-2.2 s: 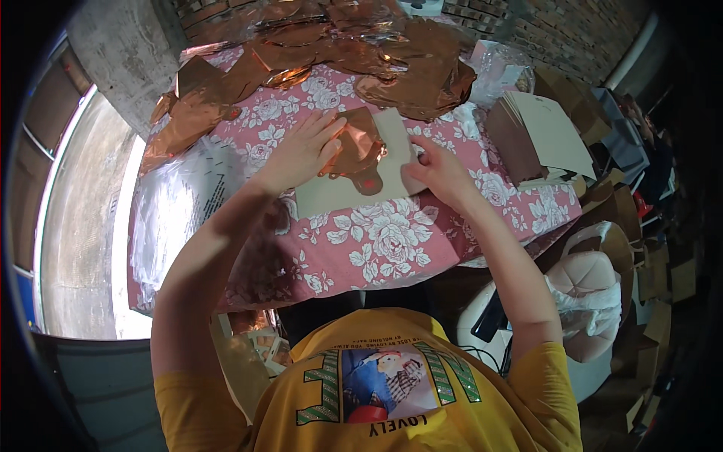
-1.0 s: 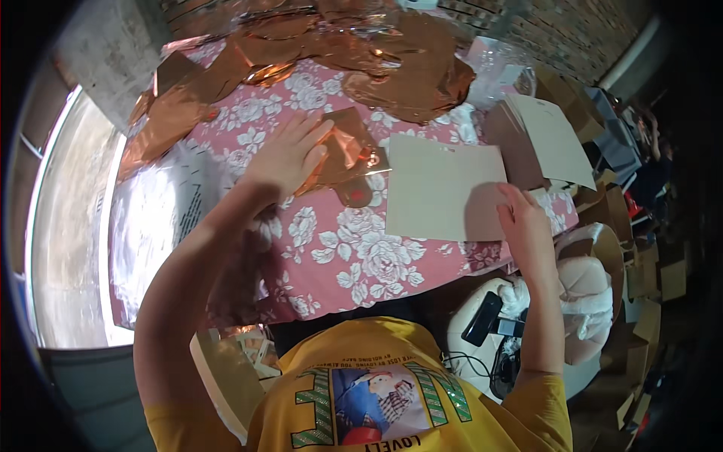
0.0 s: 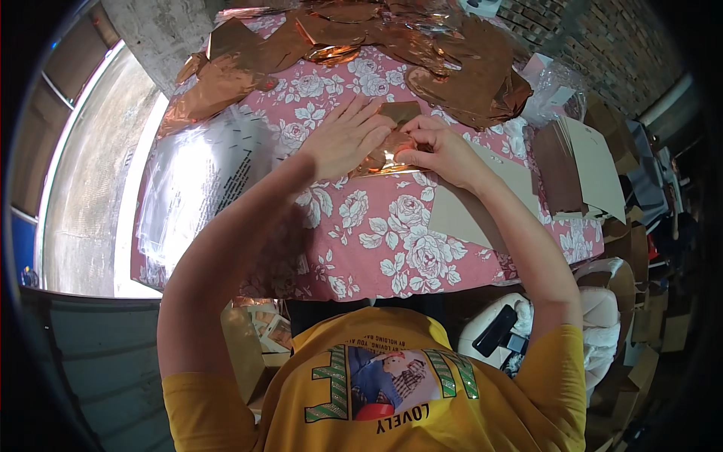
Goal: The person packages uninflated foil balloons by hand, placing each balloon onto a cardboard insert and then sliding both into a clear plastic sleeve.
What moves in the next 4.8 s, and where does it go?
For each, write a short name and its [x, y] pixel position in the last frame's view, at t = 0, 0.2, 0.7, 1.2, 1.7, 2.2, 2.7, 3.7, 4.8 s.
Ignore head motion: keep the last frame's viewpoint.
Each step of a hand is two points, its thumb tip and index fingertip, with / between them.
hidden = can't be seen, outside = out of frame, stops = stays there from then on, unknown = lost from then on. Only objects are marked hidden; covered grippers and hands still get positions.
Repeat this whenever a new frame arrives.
copper foil balloon: [390, 144] [389, 142] [390, 138] [389, 137] [391, 137] [497, 193] [488, 213] [469, 218] [409, 124]
beige cardboard insert: [477, 203] [477, 203] [477, 203] [477, 203] [477, 203] [477, 203] [454, 211] [454, 229] [445, 224]
left hand: [379, 137]/[386, 124] [382, 137]/[386, 123] [386, 149]/[384, 124] [383, 115]/[367, 112] [383, 105]/[375, 106] [433, 153]/[427, 145] [414, 261]/[431, 228] [432, 187]/[427, 174] [416, 245]/[424, 233]
right hand: [401, 159]/[407, 153] [398, 159]/[407, 151] [401, 170]/[402, 157] [397, 180]/[398, 169] [395, 177]/[401, 159] [520, 205]/[511, 207] [508, 235]/[503, 243] [478, 247]/[472, 249] [452, 158]/[455, 138]

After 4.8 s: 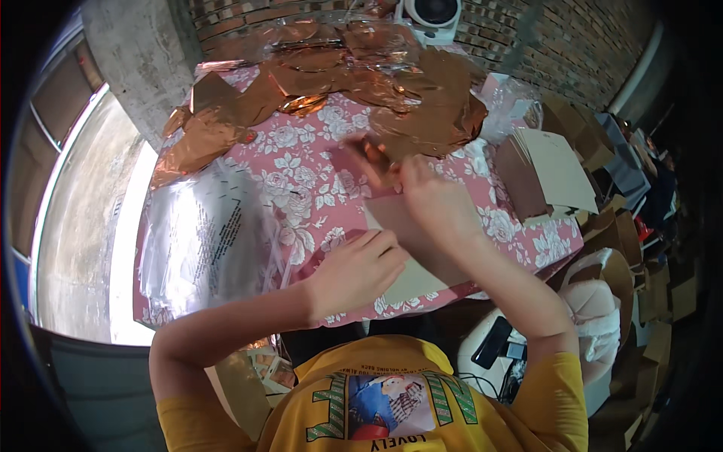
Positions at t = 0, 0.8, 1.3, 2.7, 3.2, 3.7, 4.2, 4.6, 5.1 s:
copper foil balloon: [375, 162] [365, 176] [370, 172] [354, 159] [374, 201] [365, 195] [368, 199] [393, 196] [394, 184]
beige cardboard insert: [412, 246] [435, 230] stops
left hand: [393, 270]/[399, 258] [332, 155]/[334, 136] [343, 161]/[332, 151] [366, 211]/[378, 191] [367, 301]/[377, 266] [343, 217]/[348, 204] [358, 230]/[363, 211] [406, 228]/[414, 203] [402, 221]/[414, 185]
right hand: [418, 187]/[418, 168] [399, 222]/[396, 212] [390, 222]/[389, 207] [438, 236]/[445, 203] [448, 247]/[451, 212] [416, 248]/[413, 209] [399, 250]/[400, 203] [499, 193]/[466, 179] [437, 225]/[433, 197]

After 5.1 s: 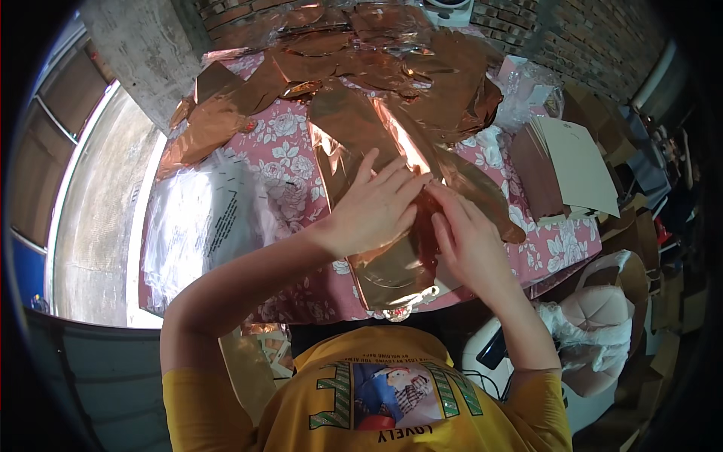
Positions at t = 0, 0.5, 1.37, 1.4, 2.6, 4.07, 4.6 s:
copper foil balloon: [395, 175] [394, 191] [367, 194] stops
left hand: [405, 214]/[419, 176] [358, 185]/[389, 160] [305, 201]/[312, 173] [320, 199]/[319, 165] [346, 228]/[334, 171] [333, 218]/[324, 170] [337, 219]/[326, 170]
right hand: [440, 222]/[436, 192] [442, 215]/[434, 194] [440, 211]/[433, 193] [441, 212]/[434, 194] [429, 177]/[416, 173] [444, 185]/[430, 180] [427, 182]/[416, 175]

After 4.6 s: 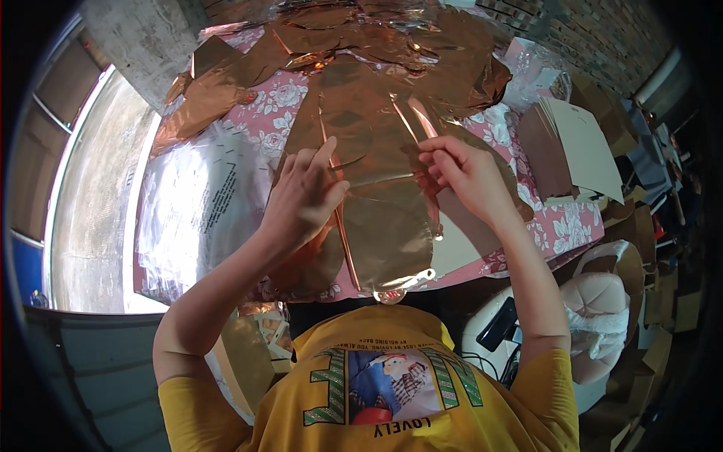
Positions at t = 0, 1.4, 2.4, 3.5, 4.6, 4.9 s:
copper foil balloon: [375, 169] [359, 173] [377, 151] [383, 162] [400, 160] [390, 160]
left hand: [341, 192]/[331, 140] [273, 199]/[263, 166] [331, 138]/[332, 120] [362, 218]/[368, 176] [359, 202]/[364, 163] [363, 202]/[369, 163]
right hand: [435, 156]/[423, 148] [372, 191]/[367, 157] [396, 193]/[374, 156] [392, 177]/[375, 151] [492, 198]/[515, 173] [497, 188]/[514, 165]

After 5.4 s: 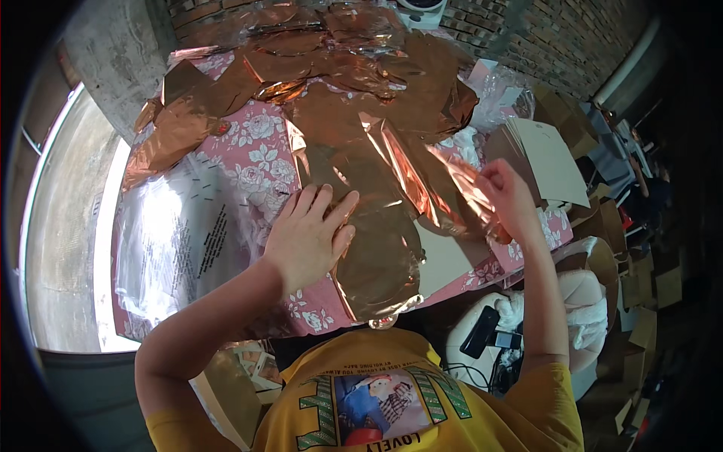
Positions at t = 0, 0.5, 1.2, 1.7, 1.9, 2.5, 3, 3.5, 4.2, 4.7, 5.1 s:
copper foil balloon: [367, 186] [358, 197] [360, 197] [357, 202] [358, 201] [359, 195] [365, 199] [372, 195] [370, 192] [355, 195] [346, 183]
left hand: [346, 230]/[352, 194] [328, 221]/[335, 190] [319, 205]/[330, 173] [317, 198]/[332, 166] [315, 196]/[328, 163] [333, 223]/[331, 164] [335, 224]/[333, 169] [334, 226]/[333, 172] [334, 219]/[340, 175] [283, 114]/[283, 100] [283, 113]/[275, 106]
right hand: [479, 181]/[485, 176] [359, 245]/[361, 238] [337, 293]/[337, 266] [346, 309]/[344, 264] [359, 300]/[360, 251] [355, 275]/[368, 249] [481, 161]/[490, 160] [464, 188]/[478, 180] [419, 211]/[415, 209] [392, 147]/[387, 146] [353, 112]/[349, 112]

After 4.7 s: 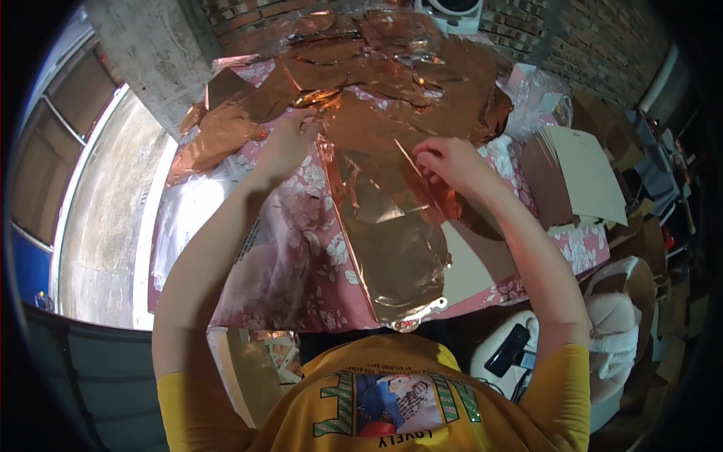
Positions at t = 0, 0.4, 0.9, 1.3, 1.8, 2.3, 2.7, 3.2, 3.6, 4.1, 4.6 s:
left hand: [315, 124]/[316, 109] [319, 122]/[311, 114] [321, 123]/[318, 116] [313, 153]/[309, 121] [356, 294]/[370, 252] [332, 228]/[354, 199] [329, 211]/[344, 170] [308, 178]/[319, 153] [324, 175]/[326, 156] [347, 189]/[350, 177] [380, 221]/[364, 179]
right hand: [421, 157]/[418, 155] [386, 120]/[384, 120] [385, 122]/[380, 127] [453, 175]/[443, 171] [465, 234]/[456, 229] [465, 234]/[455, 227] [436, 267]/[431, 246] [415, 294]/[412, 278] stops

